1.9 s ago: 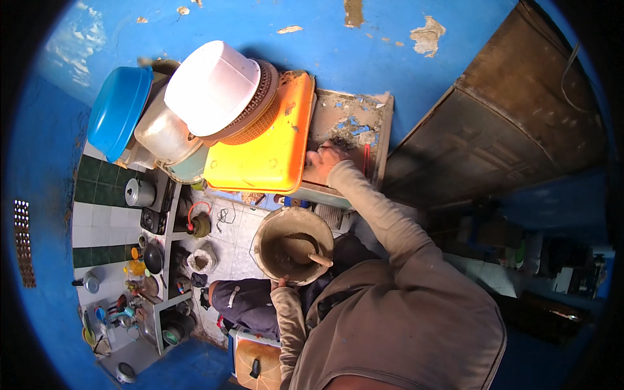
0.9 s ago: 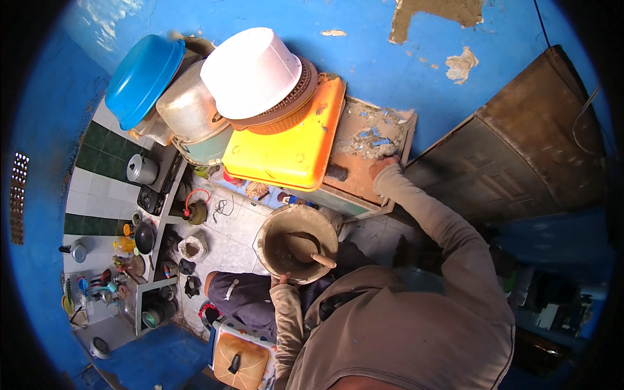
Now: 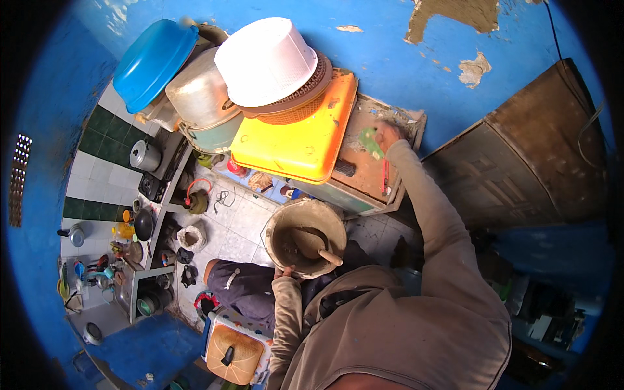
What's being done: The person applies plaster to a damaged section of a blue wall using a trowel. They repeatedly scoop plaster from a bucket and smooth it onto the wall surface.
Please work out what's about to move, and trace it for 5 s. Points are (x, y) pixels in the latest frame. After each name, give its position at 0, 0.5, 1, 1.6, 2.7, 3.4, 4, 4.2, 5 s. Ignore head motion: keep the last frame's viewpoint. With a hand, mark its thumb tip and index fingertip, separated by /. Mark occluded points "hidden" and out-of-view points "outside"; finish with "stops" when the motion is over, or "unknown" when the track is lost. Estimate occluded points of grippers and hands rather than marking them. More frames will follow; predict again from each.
plaster bucket with trowel: (305, 239) (304, 237) (305, 236) (311, 237) (322, 240) (323, 243) (312, 234) stops
green plastic scraper card: (371, 142) (371, 169) (379, 164) (385, 174) (383, 171) (384, 174) (381, 166) (387, 175) (371, 167)
left hand: (290, 268)/(283, 258) (290, 267)/(282, 257) (291, 266)/(281, 255) (293, 263)/(288, 253) (302, 262)/(297, 252) (302, 261)/(300, 253) (292, 258)/(290, 248) (289, 256)/(287, 245) (290, 255)/(287, 243)
right hand: (379, 136)/(377, 127) (377, 164)/(379, 160) (388, 162)/(392, 153) (393, 176)/(395, 160) (398, 173)/(397, 157) (399, 176)/(399, 168) (399, 172)/(403, 162) (396, 168)/(398, 157) (380, 164)/(382, 152)

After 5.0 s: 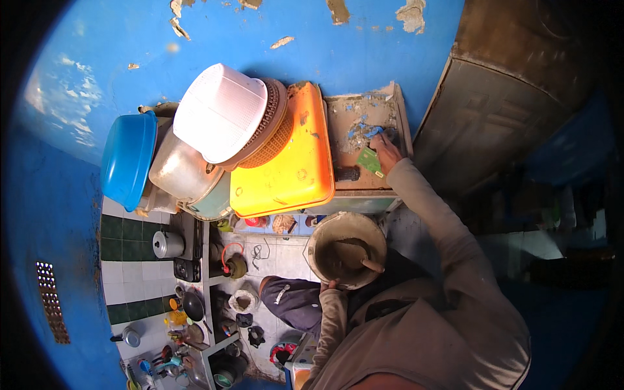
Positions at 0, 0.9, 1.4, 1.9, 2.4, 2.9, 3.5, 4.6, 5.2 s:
green plastic scraper card: (371, 161) (369, 163) (362, 160) (357, 125) (361, 122) (363, 130) (361, 241) (378, 114) (357, 134)
right hand: (377, 154)/(373, 142) (381, 163)/(377, 152) (371, 162)/(373, 161) (369, 123)/(367, 125) (373, 117)/(369, 120) (373, 129)/(370, 129) (373, 233)/(371, 231) (381, 115)/(384, 114) (362, 135)/(366, 132)

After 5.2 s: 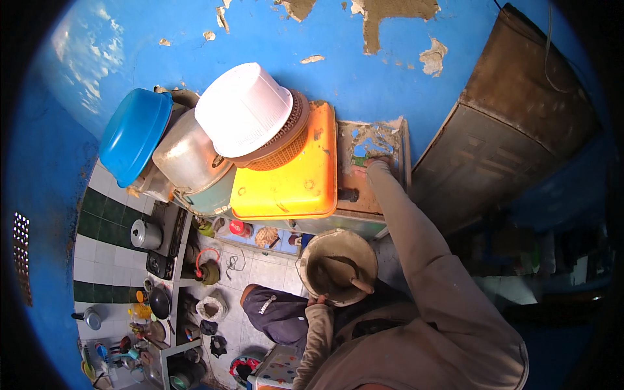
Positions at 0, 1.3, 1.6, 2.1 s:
green plastic scraper card: (360, 160) (366, 228) (354, 247) (347, 180)
right hand: (364, 162)/(368, 160) (376, 226)/(375, 220) (365, 245)/(367, 238) (356, 180)/(357, 179)

